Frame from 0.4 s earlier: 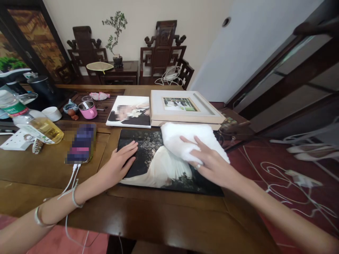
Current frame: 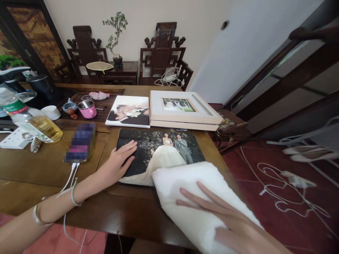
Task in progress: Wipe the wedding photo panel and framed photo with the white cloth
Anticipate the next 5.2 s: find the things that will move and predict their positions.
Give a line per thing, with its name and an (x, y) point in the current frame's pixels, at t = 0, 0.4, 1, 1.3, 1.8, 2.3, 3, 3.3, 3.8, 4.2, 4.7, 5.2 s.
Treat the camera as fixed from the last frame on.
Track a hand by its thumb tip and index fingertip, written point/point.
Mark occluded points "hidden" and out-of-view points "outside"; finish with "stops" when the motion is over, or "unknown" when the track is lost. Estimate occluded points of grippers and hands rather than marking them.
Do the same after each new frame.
white cloth: (201, 201) (185, 138) (171, 153) (165, 138) (186, 172) (156, 155) (165, 140) (141, 136) (204, 148) (196, 168) (197, 156) (195, 155)
right hand: (220, 245)/outside (180, 152)/(174, 155) (178, 174)/(169, 178) (163, 153)/(151, 152) (202, 199)/(190, 204) (160, 183)/(142, 180) (158, 150)/(159, 158) (134, 141)/(133, 148) (202, 165)/(196, 165) (205, 191)/(199, 192) (198, 178)/(195, 181) (200, 175)/(203, 181)

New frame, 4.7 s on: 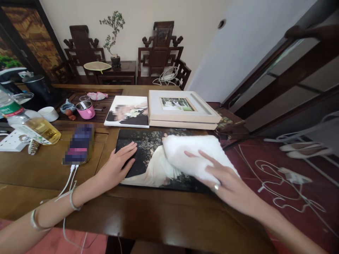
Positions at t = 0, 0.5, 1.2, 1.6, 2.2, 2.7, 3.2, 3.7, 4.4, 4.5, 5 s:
white cloth: (197, 156) (194, 154) (198, 182) (194, 143) (188, 151) (187, 183) (188, 139) (175, 184) (163, 174) (169, 196) (185, 148)
left hand: (133, 159)/(141, 149) (134, 160)/(140, 149) (133, 160)/(140, 149) (133, 160)/(140, 149) (133, 159)/(140, 149) (134, 159)/(141, 149) (133, 160)/(140, 149) (133, 160)/(141, 149) (130, 158)/(141, 149) (130, 158)/(140, 148) (130, 152)/(137, 141)
right hand: (198, 177)/(195, 180) (200, 174)/(203, 181) (218, 208)/(202, 204) (191, 161)/(186, 165) (194, 169)/(188, 174) (201, 214)/(193, 221) (184, 156)/(175, 157) (190, 219)/(179, 226) (162, 202)/(152, 205) (178, 224)/(174, 234) (174, 163)/(163, 159)

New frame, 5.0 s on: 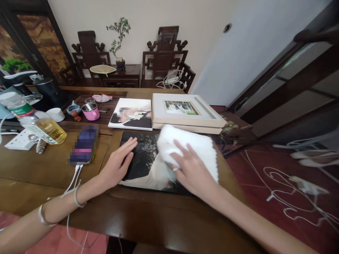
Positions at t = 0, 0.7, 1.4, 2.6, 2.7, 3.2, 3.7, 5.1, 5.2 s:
white cloth: (189, 152) (197, 152) (178, 145) (204, 190) (205, 206) (181, 140) (177, 173) (153, 177) (157, 190)
left hand: (133, 154)/(140, 143) (136, 162)/(144, 151) (136, 163)/(143, 151) (135, 160)/(142, 148) (136, 159)/(142, 149) (136, 161)/(142, 149) (135, 161)/(142, 149) (127, 147)/(133, 135) (130, 149)/(135, 137)
right hand: (177, 166)/(166, 162) (188, 163)/(191, 171) (172, 140)/(168, 146) (214, 219)/(212, 228) (219, 238)/(213, 246) (176, 156)/(171, 160) (184, 199)/(173, 201) (161, 207)/(151, 209) (170, 220)/(162, 226)

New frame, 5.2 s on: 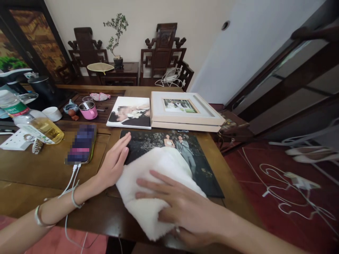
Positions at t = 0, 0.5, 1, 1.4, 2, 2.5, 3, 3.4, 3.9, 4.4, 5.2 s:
white cloth: (156, 189) (159, 139) (178, 139) (200, 185) (197, 148) (190, 170) (172, 168) (195, 149) (174, 195) (166, 149) (141, 138)
left hand: (129, 148)/(134, 136) (134, 160)/(141, 151) (134, 161)/(142, 151) (134, 160)/(141, 150) (135, 160)/(142, 150) (135, 160)/(141, 150) (134, 160)/(142, 150) (135, 160)/(141, 150) (134, 160)/(142, 149) (128, 148)/(132, 135) (135, 161)/(143, 155)
right hand: (169, 219)/(161, 225) (150, 143)/(153, 151) (174, 148)/(175, 155) (210, 217)/(215, 231) (196, 166)/(194, 172) (195, 194)/(194, 202) (174, 195)/(163, 197) (190, 166)/(185, 169) (186, 225)/(176, 231) (160, 170)/(148, 166) (131, 138)/(132, 145)

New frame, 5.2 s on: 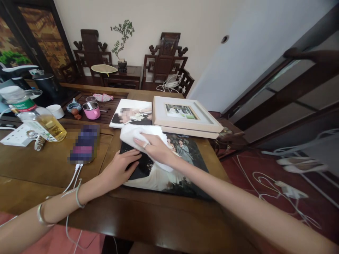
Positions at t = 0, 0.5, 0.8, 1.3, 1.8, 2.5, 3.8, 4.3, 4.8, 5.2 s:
white cloth: (146, 140) (205, 150) (178, 163) hidden outside (205, 172) (195, 160) (197, 167) (199, 174) (197, 164)
large wedding photo panel: (165, 164) (168, 165) (197, 183) (298, 151) (195, 182) (174, 174) (169, 165) stops
left hand: (138, 162)/(145, 157) (123, 135)/(122, 128) (103, 113)/(118, 105) (145, 165)/(138, 150) (123, 162)/(122, 159) (130, 149)/(126, 153) (136, 162)/(139, 144) (133, 165)/(136, 147) (134, 163)/(137, 146) (136, 166)/(138, 146)
right hand: (136, 140)/(136, 146) (195, 162)/(189, 166) (155, 230)/(160, 198) outside outside (216, 193)/(198, 196) (202, 184)/(186, 186) (207, 189)/(192, 193) (205, 196)/(199, 206) (203, 186)/(191, 188)

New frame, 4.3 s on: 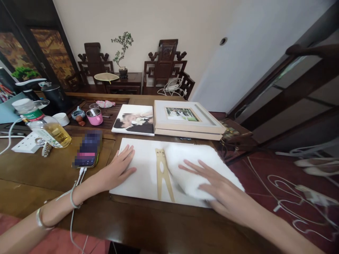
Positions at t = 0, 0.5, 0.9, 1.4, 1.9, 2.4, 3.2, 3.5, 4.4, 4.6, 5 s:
white cloth: (200, 171) (202, 177) (200, 167) (214, 199) (203, 164) (190, 158) (166, 158) (170, 195) (164, 152) (150, 144) (194, 151)
left hand: (135, 169)/(138, 151) (136, 167)/(139, 150) (138, 170)/(140, 150) (141, 170)/(141, 151) (143, 167)/(142, 150) (140, 164)/(143, 149) (137, 164)/(140, 149) stops
right hand: (211, 194)/(196, 198) (210, 200)/(204, 212) (207, 190)/(195, 192) (228, 229)/(223, 239) (210, 189)/(198, 191) (193, 180)/(178, 176) (164, 181)/(149, 176) (170, 224)/(155, 223) (172, 169)/(158, 171) (145, 148)/(143, 154) (184, 149)/(179, 151)

